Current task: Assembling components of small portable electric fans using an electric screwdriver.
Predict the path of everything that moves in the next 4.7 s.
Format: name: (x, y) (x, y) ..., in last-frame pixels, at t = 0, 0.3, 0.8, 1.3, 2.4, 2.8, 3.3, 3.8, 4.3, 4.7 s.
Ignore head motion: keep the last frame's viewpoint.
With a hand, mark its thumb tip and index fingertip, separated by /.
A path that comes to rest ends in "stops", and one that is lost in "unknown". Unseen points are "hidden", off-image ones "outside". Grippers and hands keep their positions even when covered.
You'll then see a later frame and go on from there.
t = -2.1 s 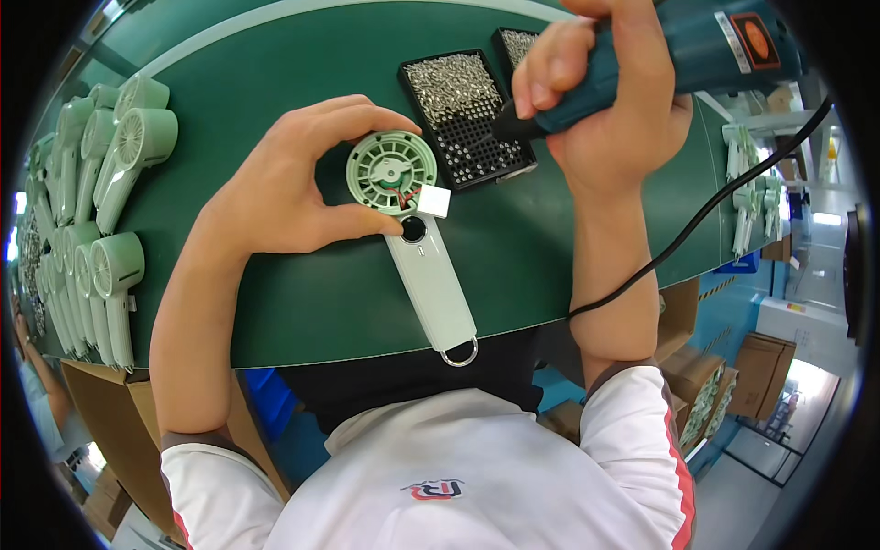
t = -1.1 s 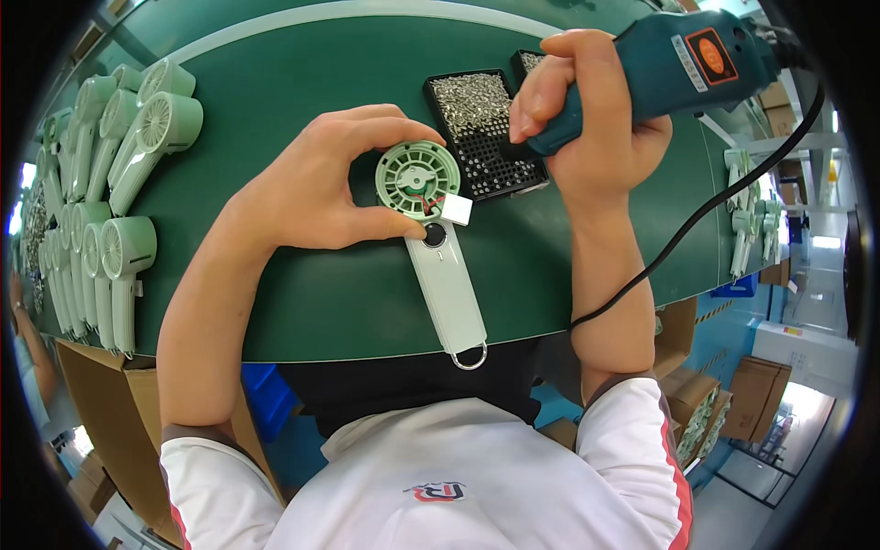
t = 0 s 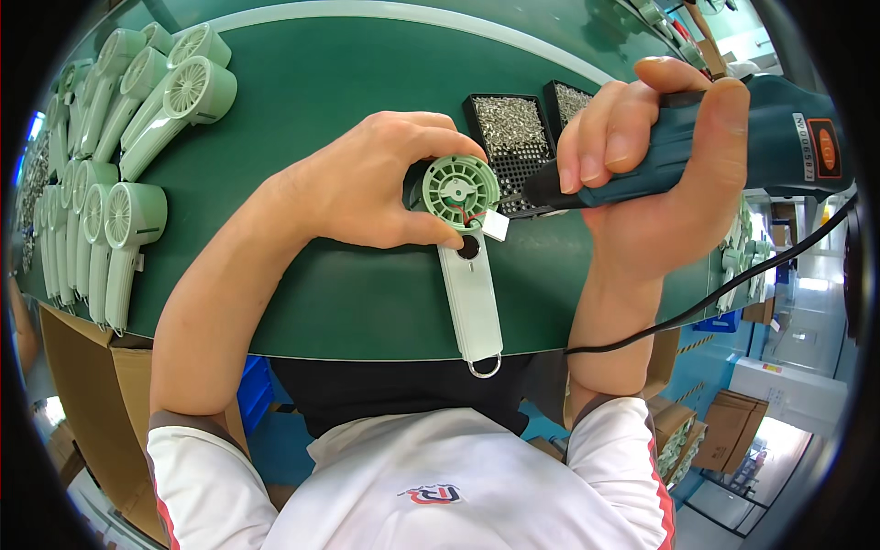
teal corded electric screwdriver: (694, 144) (679, 128) (669, 124) (696, 138) (705, 140) (679, 80) (668, 74) (529, 9) (547, 12) (705, 224)
left hand: (451, 236)/(480, 160) (454, 237)/(480, 160) (452, 240)/(478, 165) (446, 239)/(477, 160) (450, 235)/(477, 151) (450, 240)/(462, 159) (451, 240)/(461, 160) (448, 240)/(463, 159) (439, 235)/(455, 155) (455, 233)/(475, 162)
right hand: (756, 114)/(617, 47) (628, 81)/(561, 77) (579, 90)/(549, 102) (682, 102)/(633, 76) (701, 93)/(638, 62) (668, 1)/outside (662, 18)/outside (434, 13)/(458, 64) (500, 9)/(494, 6) (689, 212)/(693, 200)

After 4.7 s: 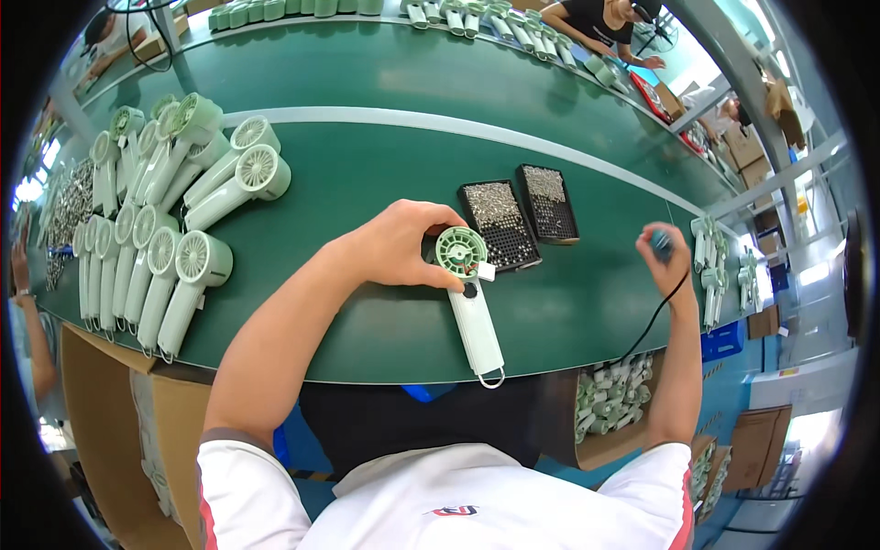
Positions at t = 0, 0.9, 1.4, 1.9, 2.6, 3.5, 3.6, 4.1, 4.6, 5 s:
mint green handheld fan: (470, 293) (473, 295) (512, 282) (520, 274) (462, 274) (491, 287) (497, 272) (682, 208) (697, 246) (687, 236)
teal corded electric screwdriver: (661, 245) (651, 273) stops
left hand: (454, 285)/(464, 233) (456, 290)/(463, 238) (481, 294)/(483, 218) (471, 286)/(477, 216) (379, 206)/(442, 176) (403, 240)/(461, 188) (409, 231)/(461, 168) (406, 208)/(435, 183) (454, 245)/(465, 227) (290, 272)/(278, 252)
right hand: (648, 240)/(649, 229) (611, 290)/(619, 271) (510, 329)/(523, 284) (522, 326)/(545, 284) (459, 335)/(461, 305) (464, 352)/(465, 327) (479, 340)/(482, 309) (675, 227)/(689, 216) (687, 252)/(700, 246) (695, 264)/(702, 255)

